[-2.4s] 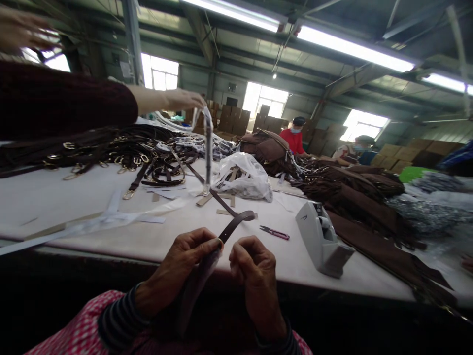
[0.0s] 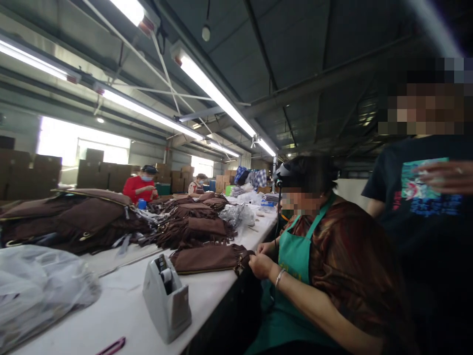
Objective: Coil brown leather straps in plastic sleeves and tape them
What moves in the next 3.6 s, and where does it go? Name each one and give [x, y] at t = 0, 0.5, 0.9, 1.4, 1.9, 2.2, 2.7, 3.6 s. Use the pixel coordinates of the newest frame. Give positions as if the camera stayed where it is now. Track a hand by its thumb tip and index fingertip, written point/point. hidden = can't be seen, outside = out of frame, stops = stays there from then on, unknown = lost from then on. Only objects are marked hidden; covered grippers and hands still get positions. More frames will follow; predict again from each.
brown leather strap in plastic sleeve: hidden hidden outside [38, 255] [32, 177] [36, 200] outside [33, 271]

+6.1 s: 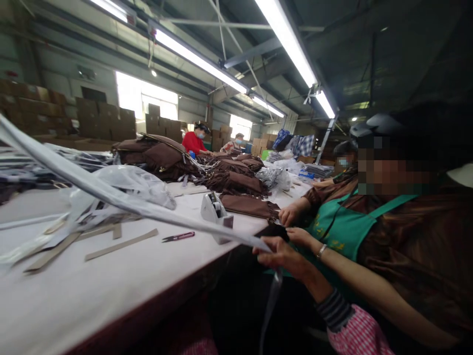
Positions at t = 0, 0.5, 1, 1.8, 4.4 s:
brown leather strap in plastic sleeve: [140, 207] [197, 239] [205, 225] [201, 232] [171, 246]
right hand: [259, 263]/[260, 259] [221, 227]/[196, 229] [200, 210]/[196, 227] [205, 228]/[208, 228] [179, 253]/[171, 266]

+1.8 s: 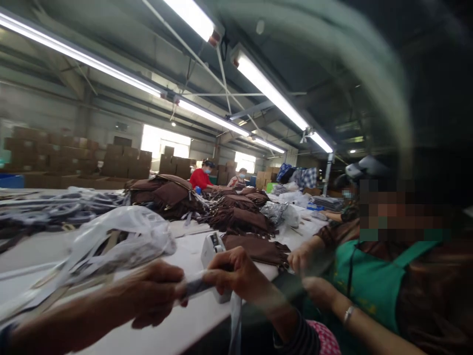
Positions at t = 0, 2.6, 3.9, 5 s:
brown leather strap in plastic sleeve: [197, 286] [162, 306] [120, 278] [123, 282]
left hand: [189, 285]/[181, 306] [157, 286]/[154, 319] [124, 244]/[132, 249] unknown
right hand: [201, 281]/[205, 281] [169, 315]/[158, 334] [106, 352]/outside outside/[102, 350]

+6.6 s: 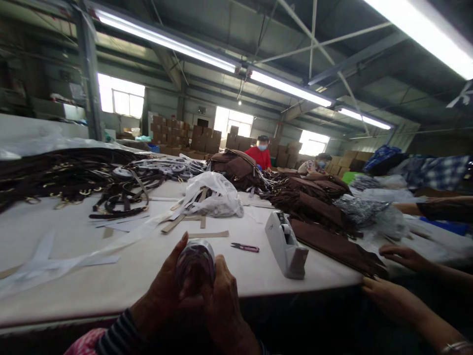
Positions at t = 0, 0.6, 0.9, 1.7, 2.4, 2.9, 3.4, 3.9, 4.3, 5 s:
brown leather strap in plastic sleeve: [197, 264] [204, 260] [202, 273] [201, 263] [201, 257] [167, 248] [180, 250] [193, 252] [192, 248] [200, 243]
tan paper strip: [208, 235] [208, 235] [208, 235] [208, 235] [208, 235] [203, 234] [217, 255] [217, 267] [210, 262] [217, 264]
right hand: [203, 272]/[205, 264] [212, 261]/[209, 265] [217, 269]/[215, 275] [211, 271]/[203, 263] [212, 240]/[211, 243] [208, 241]/[210, 236] [218, 254]/[220, 260] [206, 259]/[208, 267] [205, 261]/[208, 273] [222, 271]/[216, 252]

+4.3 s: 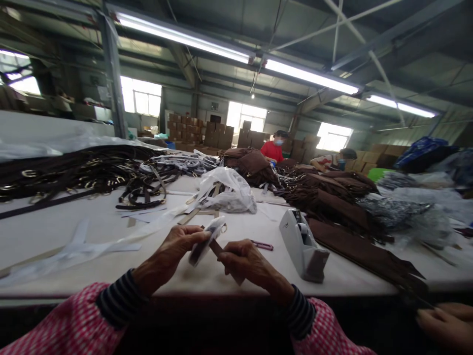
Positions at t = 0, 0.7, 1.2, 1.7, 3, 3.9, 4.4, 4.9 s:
brown leather strap in plastic sleeve: [206, 242] [214, 238] [225, 248] [226, 249] [222, 249] [225, 250] stops
tan paper strip: [225, 259] hidden [235, 263] [229, 252] [216, 250] [222, 266] [228, 277] [227, 272]
left hand: [210, 233]/[208, 245] [224, 229]/[216, 240] [231, 259]/[230, 261] [229, 246]/[226, 245] [230, 259]/[234, 253] [228, 263]/[223, 259] [229, 260]/[224, 259] [224, 260]/[221, 255]
right hand: [219, 255]/[221, 267] [236, 267]/[230, 247] [236, 267]/[225, 268] [227, 260]/[228, 251] [228, 256]/[228, 256] [233, 273]/[226, 264] [233, 280]/[225, 258] [226, 275]/[227, 272]

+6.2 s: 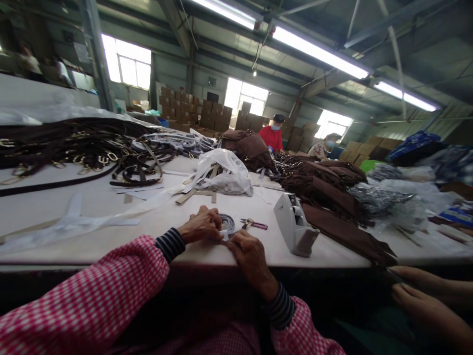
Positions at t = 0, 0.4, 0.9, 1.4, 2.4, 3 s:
brown leather strap in plastic sleeve: [224, 226] [226, 224] [226, 226] [231, 214] [241, 206] [242, 208]
tan paper strip: [225, 236] [225, 235] [224, 234] [233, 216] [244, 208] [244, 210]
piece of clear tape: hidden hidden hidden hidden [314, 236] [249, 210]
left hand: [221, 236]/[219, 234] [222, 236]/[219, 234] [223, 237]/[220, 235] [235, 221]/[231, 221] [248, 210]/[243, 212] [246, 210]/[244, 214]
right hand: [229, 242]/[229, 250] [245, 239]/[248, 250] [286, 321]/[284, 332] [320, 223]/[320, 229] [313, 239]/[317, 249] [250, 206]/[254, 217]

